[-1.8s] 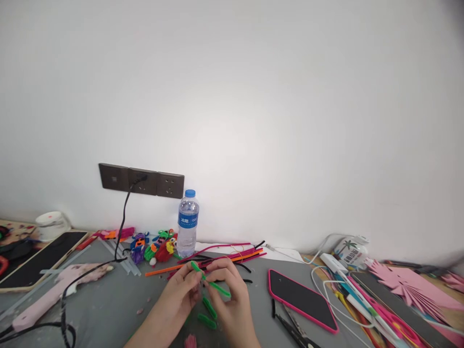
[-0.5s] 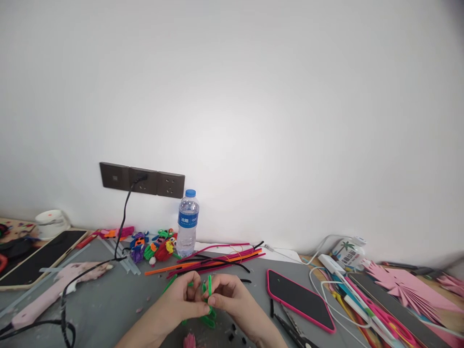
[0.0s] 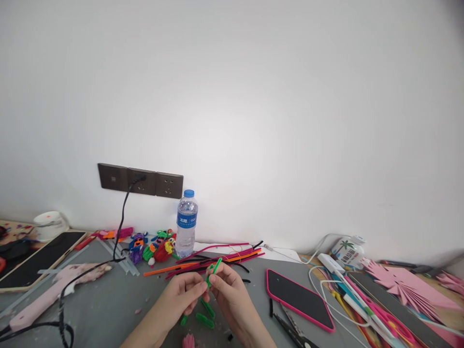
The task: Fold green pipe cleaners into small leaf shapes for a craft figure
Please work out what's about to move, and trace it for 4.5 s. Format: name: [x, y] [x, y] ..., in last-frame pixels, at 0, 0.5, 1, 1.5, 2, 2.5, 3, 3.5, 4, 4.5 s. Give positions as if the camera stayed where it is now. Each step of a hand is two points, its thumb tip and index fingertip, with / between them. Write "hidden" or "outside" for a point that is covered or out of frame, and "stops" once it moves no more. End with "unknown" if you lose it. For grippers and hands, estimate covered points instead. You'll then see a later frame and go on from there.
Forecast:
green pipe cleaner: [212, 276] [203, 278] [203, 278] [210, 286] [212, 279] [210, 278] [209, 276] [212, 268] [201, 274] [197, 272]
left hand: [211, 277]/[207, 294] [200, 264]/[194, 281] [200, 267]/[193, 286] [213, 283]/[200, 299] [211, 284]/[204, 298] [202, 286]/[200, 304] [199, 283]/[204, 293] [205, 272]/[203, 271] [199, 270]/[197, 273] [198, 272]/[196, 271]
right hand: [212, 276]/[212, 277] [204, 282]/[206, 282] [204, 282]/[204, 285] [210, 284]/[211, 285] [211, 277]/[212, 277] [209, 276]/[213, 279] [212, 271]/[215, 269] [217, 267]/[218, 268] [206, 284]/[200, 289] [204, 280]/[206, 288]

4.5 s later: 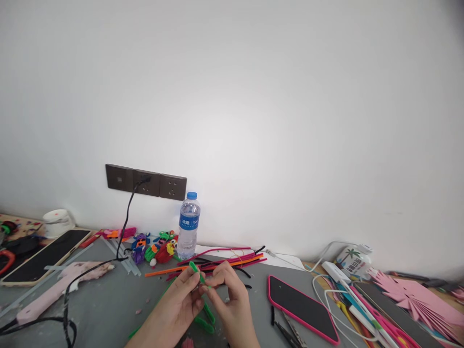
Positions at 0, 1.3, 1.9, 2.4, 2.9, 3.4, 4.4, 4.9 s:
green pipe cleaner: [198, 275] [211, 289] [214, 292] [211, 282] [211, 280] [203, 285] [187, 294] [183, 293]
left hand: [199, 274]/[197, 273] [211, 293]/[201, 304] [213, 288]/[211, 296] [204, 286]/[204, 287] [204, 283]/[205, 287] [200, 284]/[203, 291] [196, 290]/[202, 294] [186, 292]/[189, 290]
right hand: [205, 282]/[207, 291] [213, 298]/[213, 301] [211, 293]/[213, 291] [207, 281]/[209, 286] [209, 278]/[209, 282] [211, 286]/[207, 291] [213, 305]/[210, 309] [217, 292]/[210, 292]

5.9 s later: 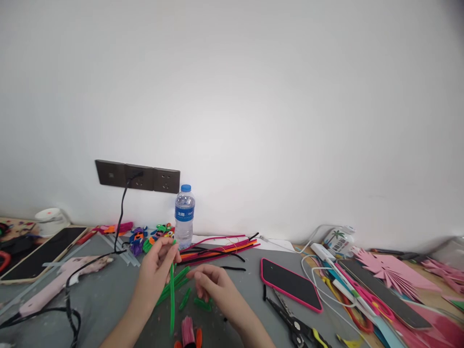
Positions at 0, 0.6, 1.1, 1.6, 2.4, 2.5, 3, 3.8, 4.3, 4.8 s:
folded green pipe cleaner: [185, 299] [183, 301] [190, 273] [197, 267] [202, 267] [202, 267] [202, 267] [206, 282] [207, 289] [206, 281]
green pipe cleaner: [173, 288] [234, 252] [232, 253] [219, 259] [219, 260] [219, 260] [220, 261] [219, 271] [218, 272] [220, 267]
left hand: [180, 246]/[178, 248] [185, 285]/[180, 294] [191, 271]/[193, 274] [198, 268]/[200, 268] [197, 266]/[201, 265] [197, 265]/[200, 264] [196, 265]/[196, 267] [204, 272]/[200, 279] [204, 277]/[200, 283] [203, 272]/[201, 276]
right hand: [194, 271]/[188, 281] [228, 245]/[220, 253] [226, 246]/[218, 252] [211, 255]/[212, 261] [208, 259]/[208, 265] [208, 260]/[206, 265] [208, 260]/[207, 267] [212, 279]/[210, 283] [214, 287]/[211, 290] [218, 273]/[217, 278]

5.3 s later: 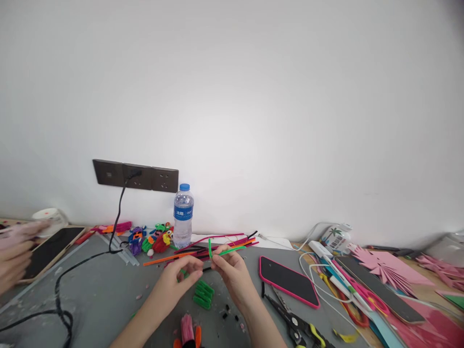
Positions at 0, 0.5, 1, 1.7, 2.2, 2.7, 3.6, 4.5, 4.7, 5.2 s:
green pipe cleaner: [220, 253] [213, 267] [212, 266] [216, 261] [216, 259] [215, 260] [214, 259] [202, 274] [203, 273] [207, 269]
left hand: [202, 272]/[204, 270] [201, 261]/[196, 274] [207, 274]/[197, 286] [208, 278]/[204, 289] [202, 269]/[202, 285] [199, 270]/[203, 271] [200, 269]/[205, 269] [194, 258]/[191, 259] [196, 259]/[192, 264] [202, 266]/[195, 274]
right hand: [214, 256]/[216, 256] [201, 270]/[207, 271] [212, 260]/[211, 260] [212, 263]/[214, 262] [212, 260]/[215, 260] [211, 259]/[214, 260] [210, 259]/[213, 258] [199, 274]/[196, 279] [198, 273]/[199, 273] [208, 264]/[210, 272]

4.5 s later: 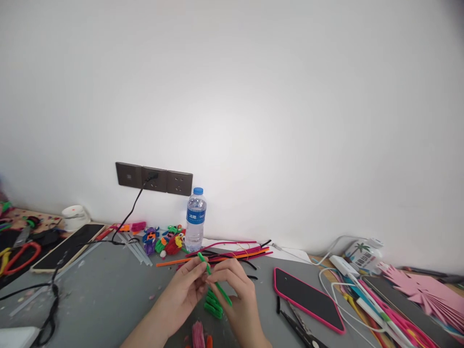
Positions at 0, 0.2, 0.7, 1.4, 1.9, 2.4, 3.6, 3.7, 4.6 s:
green pipe cleaner: [215, 279] [215, 278] [219, 274] [226, 279] [215, 272] [211, 278] [217, 272] [217, 272] [214, 268]
left hand: [207, 262]/[204, 263] [208, 264]/[204, 268] [215, 272]/[207, 278] [221, 280]/[218, 287] [210, 271]/[210, 267] [212, 278]/[217, 278] [210, 265]/[206, 269] [208, 264]/[204, 267] [206, 260]/[201, 262]
right hand: [212, 279]/[209, 284] [211, 277]/[211, 278] [221, 270]/[223, 278] [224, 274]/[221, 274] [221, 269]/[224, 273] [218, 272]/[221, 277] [219, 273]/[223, 281] [219, 272]/[223, 280] [218, 267]/[218, 274]

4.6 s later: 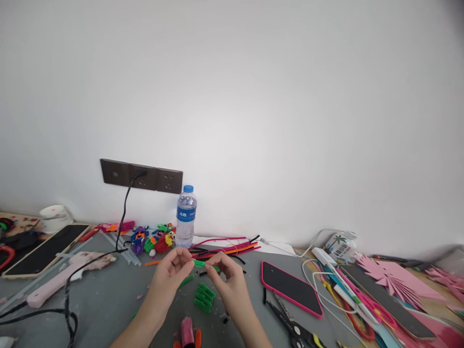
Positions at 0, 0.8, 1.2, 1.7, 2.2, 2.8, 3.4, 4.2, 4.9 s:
green pipe cleaner: [204, 265] [204, 270] [199, 271] [202, 269] [208, 276] [211, 270] [209, 267] [207, 262] [195, 259]
left hand: [195, 258]/[190, 260] [202, 264]/[195, 271] [195, 259]/[194, 261] [199, 261]/[195, 263] [212, 286]/[202, 291] [210, 279]/[205, 280] [203, 275]/[203, 284] [200, 259]/[200, 266] [196, 259]/[194, 262]
right hand: [208, 264]/[208, 271] [207, 268]/[208, 270] [207, 271]/[209, 274] [211, 265]/[211, 268] [207, 275]/[209, 273] [210, 266]/[215, 267] [209, 263]/[213, 265] [214, 264]/[209, 269] [206, 270]/[196, 269]

